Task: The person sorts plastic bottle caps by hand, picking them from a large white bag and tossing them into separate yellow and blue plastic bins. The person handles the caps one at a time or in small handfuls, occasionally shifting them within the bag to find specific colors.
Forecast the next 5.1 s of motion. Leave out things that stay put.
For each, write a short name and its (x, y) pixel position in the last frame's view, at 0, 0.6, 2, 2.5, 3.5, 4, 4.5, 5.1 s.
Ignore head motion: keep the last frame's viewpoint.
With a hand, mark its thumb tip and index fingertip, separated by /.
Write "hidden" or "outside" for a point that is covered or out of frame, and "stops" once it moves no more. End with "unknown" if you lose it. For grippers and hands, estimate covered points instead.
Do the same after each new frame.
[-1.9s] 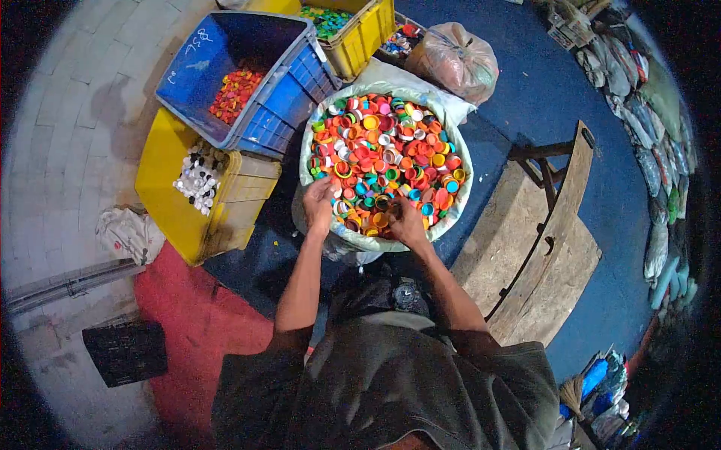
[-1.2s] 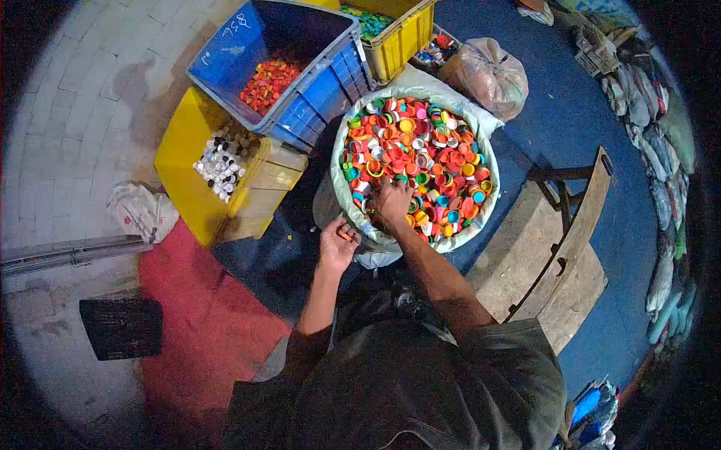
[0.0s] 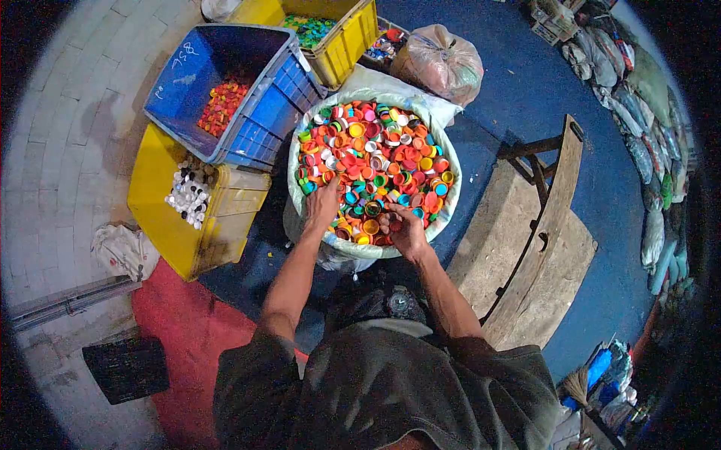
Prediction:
handful of orange bottle caps: hidden hidden (372, 203) (365, 203) (200, 152) hidden hidden hidden
handful of red bottle caps: (394, 224) (376, 222) (403, 201) (411, 198) (226, 146) hidden hidden hidden
left hand: (334, 194)/(334, 178) (361, 207)/(355, 190) (385, 183)/(387, 191) (360, 181)/(368, 181) (179, 152)/(196, 142) (231, 175)/(243, 172) (315, 203)/(302, 187) (319, 201)/(308, 188)
right hand: (398, 207)/(390, 207) (372, 197)/(369, 203) (397, 183)/(390, 184) (408, 180)/(395, 176) (242, 138)/(235, 139) (299, 193)/(299, 188) (384, 238)/(386, 231) (380, 235)/(383, 230)

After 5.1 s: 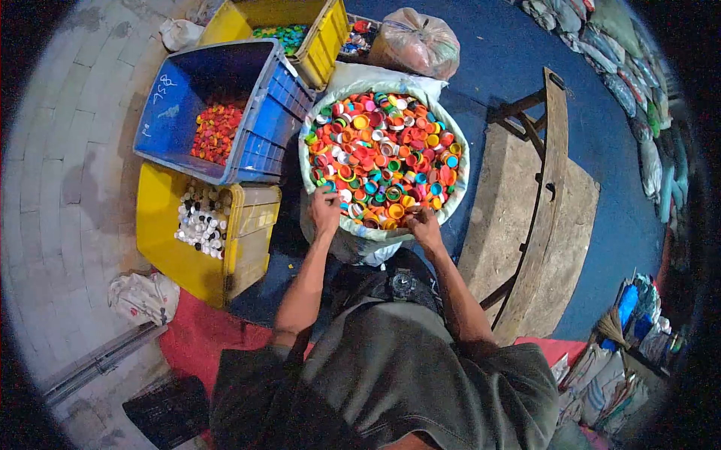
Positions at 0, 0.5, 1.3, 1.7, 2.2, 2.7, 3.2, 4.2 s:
handful of orange bottle caps: hidden (325, 228) (339, 185) (354, 183) (377, 179) (380, 189) (385, 184) (355, 222)
handful of red bottle caps: hidden hidden hidden (408, 209) (418, 198) hidden hidden (416, 195)
left hand: (341, 198)/(327, 187) (316, 219)/(322, 215) (347, 189)/(334, 179) (358, 168)/(356, 151) (383, 184)/(375, 166) (378, 195)/(375, 178) (374, 195)/(374, 177) (354, 205)/(364, 196)
right hand: (407, 216)/(408, 211) (363, 159)/(371, 146) (390, 176)/(388, 166) (410, 210)/(407, 198) (397, 195)/(401, 188) (388, 202)/(396, 190) (387, 204)/(396, 191) (404, 193)/(413, 177)

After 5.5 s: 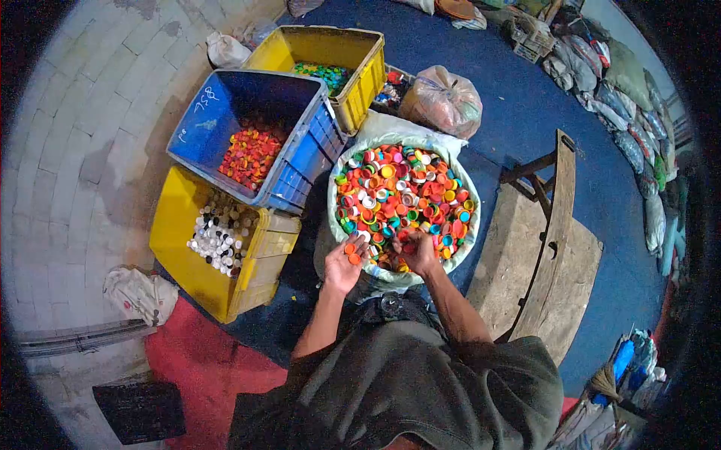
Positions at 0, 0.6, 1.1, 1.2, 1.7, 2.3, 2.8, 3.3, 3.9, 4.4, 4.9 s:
handful of orange bottle caps: (354, 258) (243, 165) hidden hidden hidden hidden hidden hidden hidden hidden hidden
handful of red bottle caps: (409, 247) (252, 147) hidden hidden hidden hidden hidden hidden hidden hidden hidden
handful of blue bottle caps: hidden hidden hidden hidden hidden hidden (379, 233) (369, 245) hidden hidden hidden
handful of blue bottle caps: hidden hidden hidden hidden hidden hidden hidden hidden (443, 246) (456, 266) (459, 252)
left hand: (343, 242)/(357, 237) (213, 172)/(249, 167) (305, 236)/(303, 229) (320, 248)/(315, 235) (369, 237)/(360, 224) (389, 239)/(392, 217) (386, 235)/(379, 222) (371, 234)/(374, 231) (396, 229)/(389, 224) (400, 226)/(393, 222) (393, 221)/(390, 221)
right hand: (409, 234)/(403, 231) (300, 147)/(296, 149) (403, 213)/(397, 209) (429, 235)/(424, 229) (438, 253)/(437, 249) (442, 262)/(446, 254) (430, 244)/(435, 236) (421, 242)/(427, 230) (444, 250)/(443, 242) (456, 269)/(456, 257) (455, 251)/(462, 244)

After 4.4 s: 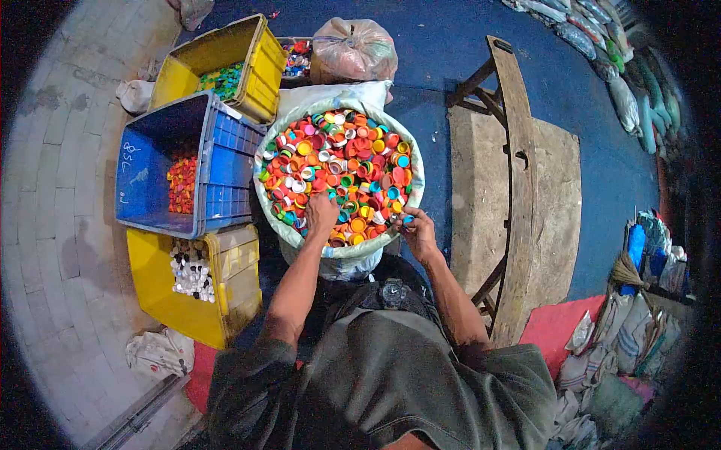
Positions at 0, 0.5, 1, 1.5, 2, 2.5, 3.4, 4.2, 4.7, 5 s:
handful of blue bottle caps: hidden hidden (328, 219) (353, 208) (338, 219) (356, 263) (243, 53) hidden hidden hidden
handful of blue bottle caps: (408, 219) (408, 202) (394, 193) (404, 206) (403, 201) (409, 232) (261, 30) hidden hidden hidden
left hand: (335, 198)/(327, 197) (325, 197)/(324, 197) (327, 203)/(328, 199) (355, 216)/(355, 194) (332, 205)/(339, 198) (344, 257)/(352, 243) (221, 72)/(241, 63) (311, 191)/(311, 187) (354, 212)/(342, 211) (368, 210)/(357, 207)
right hand: (408, 223)/(405, 209) (403, 202)/(408, 192) (393, 201)/(398, 187) (400, 207)/(411, 203) (400, 206)/(401, 201) (415, 226)/(397, 221) (280, 23)/(280, 26) (383, 104)/(379, 102) (406, 175)/(407, 163) (390, 186)/(391, 160)

